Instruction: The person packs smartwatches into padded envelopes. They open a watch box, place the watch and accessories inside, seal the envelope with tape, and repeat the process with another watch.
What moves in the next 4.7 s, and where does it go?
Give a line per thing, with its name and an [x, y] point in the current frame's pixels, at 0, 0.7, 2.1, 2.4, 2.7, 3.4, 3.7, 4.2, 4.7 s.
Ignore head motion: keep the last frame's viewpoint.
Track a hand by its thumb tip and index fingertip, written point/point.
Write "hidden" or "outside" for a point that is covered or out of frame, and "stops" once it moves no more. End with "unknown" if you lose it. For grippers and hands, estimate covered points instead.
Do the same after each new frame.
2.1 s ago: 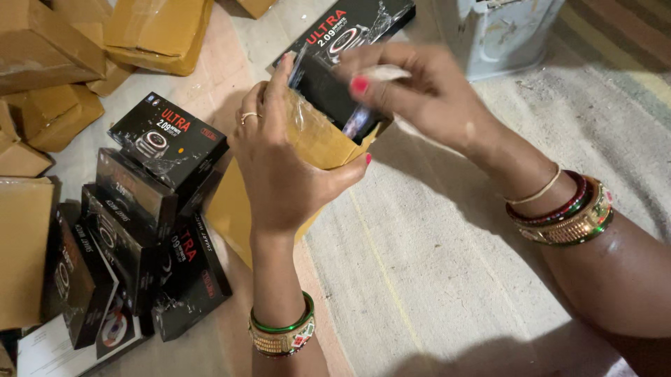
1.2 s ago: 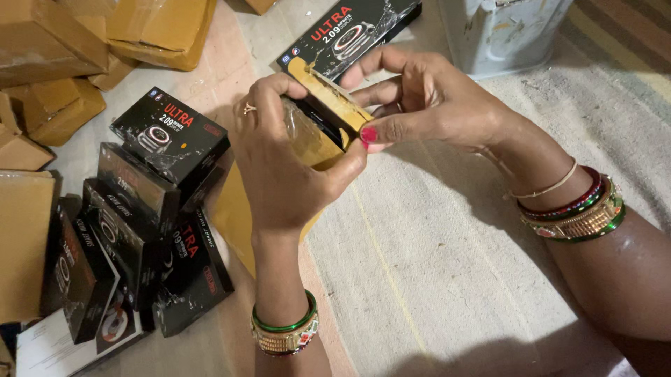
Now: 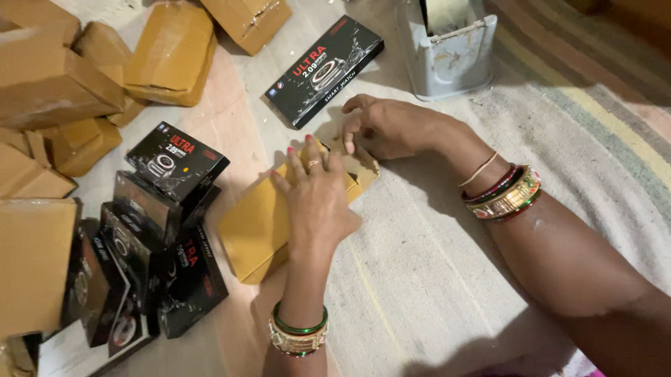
yellow cardboard mailer box: [283, 213] [326, 197] [319, 214] [320, 214] [322, 210] [326, 214] [319, 219] [322, 214] [318, 220]
clear tape strip: hidden hidden [462, 16] [449, 40] [450, 59] [378, 128] [356, 154] [357, 158] [367, 167]
left hand: [335, 209]/[331, 150] [350, 163]/[356, 145] [359, 143]/[351, 136] [357, 141]/[350, 136] [359, 140]/[351, 138] [353, 124]/[358, 129] [340, 109]/[342, 139] [349, 118]/[356, 138] [372, 161]/[346, 144]
right hand: [368, 150]/[347, 149] [366, 140]/[372, 138] outside/[475, 7] [459, 34]/[461, 50] [455, 58]/[456, 60] [386, 118]/[386, 122] [368, 153]/[362, 149] [371, 161]/[364, 156] [380, 172]/[344, 75]

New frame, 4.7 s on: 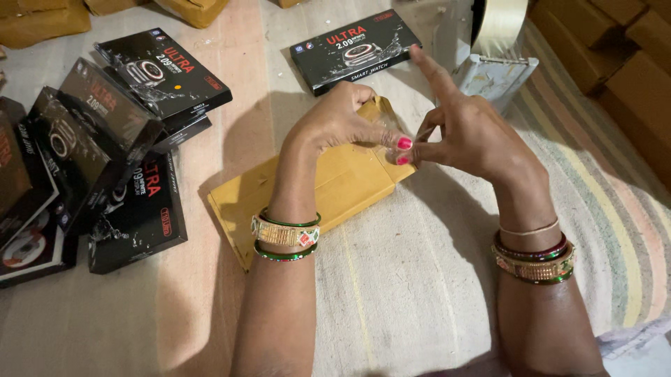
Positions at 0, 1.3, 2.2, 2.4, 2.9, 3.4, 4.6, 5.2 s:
left hand: [403, 144]/[375, 121] [400, 133]/[380, 121] [398, 126]/[384, 116] [391, 123]/[384, 119] [404, 133]/[385, 119] [399, 129]/[388, 115] [399, 125]/[390, 101] [394, 121]/[390, 104]
right hand: [409, 157]/[419, 49] [437, 122]/[467, 57] [423, 137]/[422, 143] [430, 142]/[429, 148] [424, 132]/[427, 117] [426, 141]/[437, 116] [428, 141]/[431, 118] [414, 132]/[420, 125]

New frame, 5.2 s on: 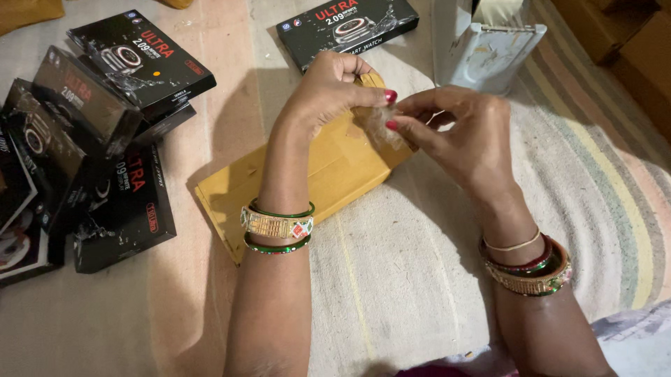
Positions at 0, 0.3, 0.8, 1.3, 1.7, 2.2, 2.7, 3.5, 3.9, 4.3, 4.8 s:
left hand: [384, 101]/[380, 82] [381, 102]/[379, 82] [383, 107]/[377, 86] [389, 105]/[378, 85] [381, 85]/[380, 84] [375, 70]/[374, 86] [372, 76]/[371, 87] [378, 82]/[369, 90] [375, 84]/[368, 92] [373, 86]/[365, 93] [380, 213]/[337, 92]
right hand: [405, 112]/[411, 104] [401, 119]/[401, 111] [406, 126]/[406, 133] [428, 138]/[420, 141] [406, 132]/[406, 141] [400, 96]/[394, 114] [388, 97]/[391, 121] [416, 146]/[415, 152] [432, 113]/[430, 149] [416, 153]/[412, 151] [424, 144]/[412, 123]

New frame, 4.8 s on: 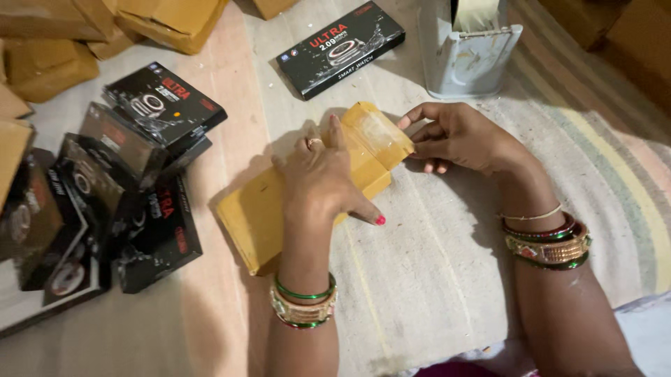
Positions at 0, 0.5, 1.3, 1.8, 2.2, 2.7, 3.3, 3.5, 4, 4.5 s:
yellow cardboard mailer box: [309, 188] [349, 166] [390, 125] [280, 116] [308, 111] [309, 116] [299, 121] [300, 120] [300, 131] [297, 121]
black smartwatch box: hidden hidden [409, 36] [290, 53] [329, 59] [319, 61] hidden hidden hidden hidden
left hand: [378, 220]/[328, 112] [372, 196]/[381, 117] [384, 52]/[357, 21] [253, 44]/[239, 38] [301, 35]/[285, 36] [299, 43]/[266, 19] [285, 27]/outside [275, 33]/[272, 14] [298, 46]/[273, 45] [293, 37]/[255, 38]
right hand: [414, 150]/[401, 132] [426, 156]/[411, 102] [473, 86]/[470, 46] [355, 2]/[341, 5] [365, 17]/[312, 2] [346, 44]/[321, 10] [341, 45]/[325, 13] [333, 54]/[317, 22] [321, 103]/[316, 38] [472, 7]/[509, 15]

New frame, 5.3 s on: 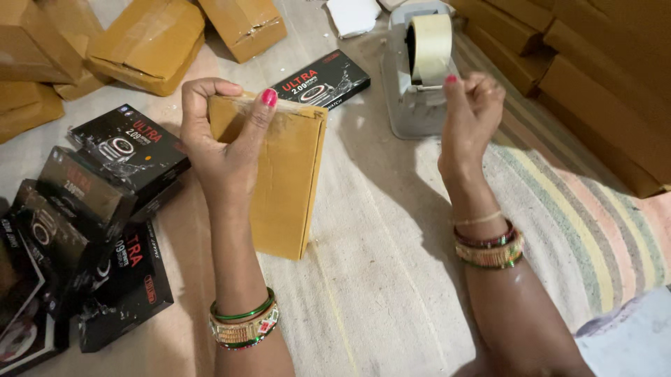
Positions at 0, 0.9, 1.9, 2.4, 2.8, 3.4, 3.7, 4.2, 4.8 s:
yellow cardboard mailer box: [273, 176] [288, 175] [281, 174] [285, 174] [281, 175] [284, 101] [323, 168] [307, 182] [307, 180]
clear tape strip: [440, 86] [303, 100] [272, 105] [277, 105] [282, 107] hidden hidden hidden hidden
left hand: [270, 94]/[234, 96] [290, 122]/[251, 87] [268, 134]/[245, 82] [272, 104]/[257, 90] [270, 106]/[257, 89] [295, 154]/[267, 118] [300, 158]/[271, 136] [275, 152]/[261, 154] [278, 147]/[256, 148]
right hand: [452, 76]/[460, 88] [350, 100]/[353, 87] [288, 103]/[302, 85] [292, 106]/[289, 86] [307, 103]/[299, 93] [378, 60]/[339, 62] [355, 90]/[345, 98] [312, 142]/[321, 120] [313, 131]/[325, 108]

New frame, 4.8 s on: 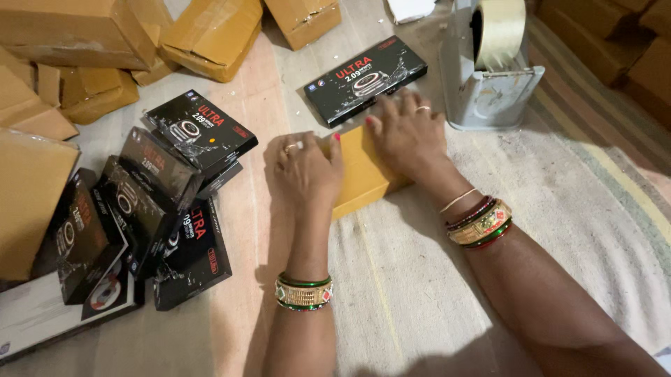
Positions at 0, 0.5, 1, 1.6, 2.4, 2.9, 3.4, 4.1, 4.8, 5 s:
yellow cardboard mailer box: [360, 168] [354, 128] [353, 138] [346, 142] [387, 124] hidden hidden hidden hidden hidden
black smartwatch box: [365, 80] [365, 80] [365, 80] [365, 80] [365, 80] [365, 80] [365, 80] [341, 81] [321, 120] [313, 118]
left hand: [333, 133]/[310, 133] [277, 121]/[279, 138] [336, 149]/[311, 120] [319, 131]/[275, 123] [275, 123]/[273, 124] [299, 125]/[302, 125] [298, 132]/[299, 127] [293, 129]/[291, 127] [296, 121]/[295, 112] [304, 123]/[287, 101]
right hand: [370, 117]/[382, 94] [415, 74]/[403, 66] [355, 149]/[351, 119] [383, 126]/[395, 87] [424, 94]/[435, 56] unknown

